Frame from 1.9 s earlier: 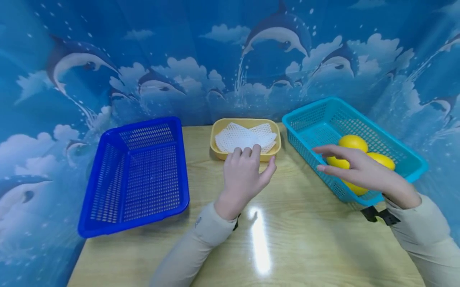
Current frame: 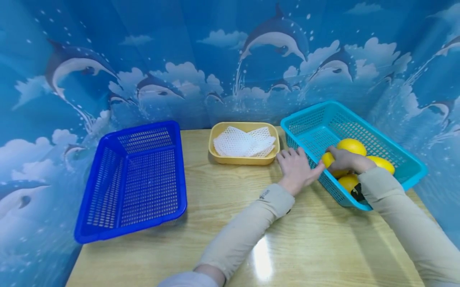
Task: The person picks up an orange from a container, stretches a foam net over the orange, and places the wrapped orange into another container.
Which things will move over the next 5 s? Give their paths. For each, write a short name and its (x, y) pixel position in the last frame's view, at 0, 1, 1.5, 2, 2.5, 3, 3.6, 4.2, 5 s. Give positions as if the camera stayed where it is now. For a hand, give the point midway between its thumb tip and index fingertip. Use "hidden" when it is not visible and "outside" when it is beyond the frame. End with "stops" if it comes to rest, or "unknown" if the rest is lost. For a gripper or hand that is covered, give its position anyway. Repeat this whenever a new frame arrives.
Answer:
yellow orange: (334, 163) (337, 158) (338, 147) (328, 137) (308, 143) (283, 172) (259, 202) (256, 206) (256, 207)
left hand: (310, 159) (310, 156) (312, 161) (307, 184) (288, 200) (273, 207) (262, 203) stops
right hand: (326, 161) (330, 154) (332, 143) (324, 132) (304, 140) (280, 171) (256, 201) (254, 208) (260, 207)

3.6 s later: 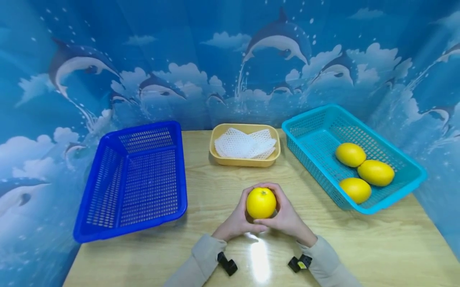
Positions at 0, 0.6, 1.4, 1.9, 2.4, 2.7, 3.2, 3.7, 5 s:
yellow orange: (261, 203) (257, 208) (257, 210) (257, 211) stops
white foam net sleeve: (238, 143) (238, 143) (238, 143) (238, 143) (238, 143) (238, 143) (238, 144) (240, 141) (252, 119)
left hand: (263, 205) (264, 206) (263, 208) (264, 212) stops
right hand: (257, 202) (255, 209) (261, 209) (269, 201) (260, 154) (255, 136) (248, 141) (248, 139) (267, 137)

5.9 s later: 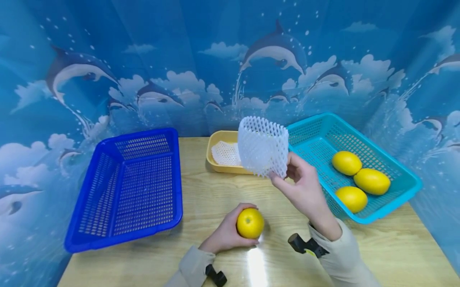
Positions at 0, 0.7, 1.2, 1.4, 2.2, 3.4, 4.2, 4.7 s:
white foam net sleeve: (263, 147) (257, 171) (250, 194) (243, 225) (251, 227) (251, 229) (249, 221) (251, 221)
left hand: (257, 225) (250, 209) (233, 196) (230, 200) (243, 216) (244, 223) (231, 204) (235, 210)
right hand: (271, 169) (267, 195) (260, 212) (262, 220) (258, 214) (262, 207) (264, 203) (259, 207)

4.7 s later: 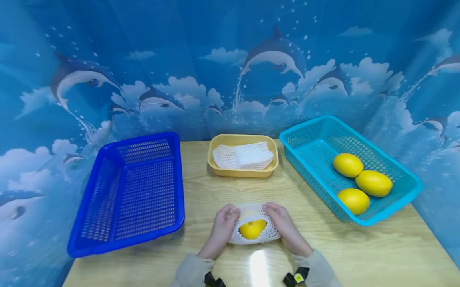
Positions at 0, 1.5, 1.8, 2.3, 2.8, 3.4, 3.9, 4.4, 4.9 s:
yellow orange: (252, 226) (252, 221) (251, 221) (252, 216) (252, 215) (247, 214) (248, 215) (251, 213) (252, 212)
white foam net sleeve: (253, 224) (253, 223) (251, 222) (254, 219) (252, 218) (251, 219) (249, 221) (252, 217) (253, 213)
left hand: (237, 212) (256, 222) (254, 219) (255, 217) (253, 216) (252, 214) (249, 212) (243, 208) (239, 205)

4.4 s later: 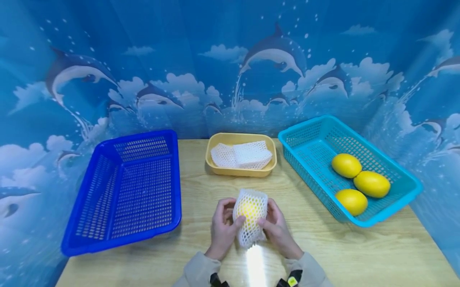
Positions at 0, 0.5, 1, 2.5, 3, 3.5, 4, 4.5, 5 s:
yellow orange: (249, 213) (250, 212) (239, 211) (161, 202) (124, 153) (115, 149) (131, 159) (134, 161) (133, 166)
white foam net sleeve: (250, 217) (250, 213) (240, 215) (163, 208) (126, 156) (118, 151) (133, 162) (135, 164) (134, 168)
left hand: (240, 208) (237, 204) (238, 213) (165, 190) (125, 147) (114, 144) (127, 155) (130, 158) (131, 162)
right hand: (257, 208) (261, 206) (251, 209) (183, 175) (175, 179) (176, 178) (177, 180) stops

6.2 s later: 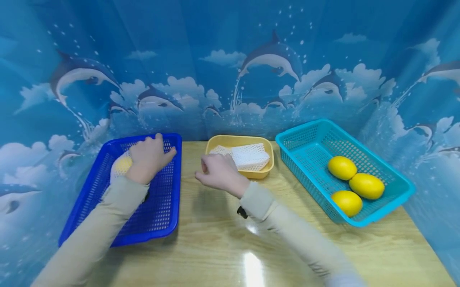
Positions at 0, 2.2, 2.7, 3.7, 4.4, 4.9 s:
yellow orange: (342, 167) (339, 168) (331, 173) (331, 166) (327, 151) (314, 149)
left hand: (165, 144) (306, 174) (307, 176) (307, 175) (308, 181) (299, 203)
right hand: (200, 173) (337, 161) (327, 170) (324, 161) (320, 148) (308, 148)

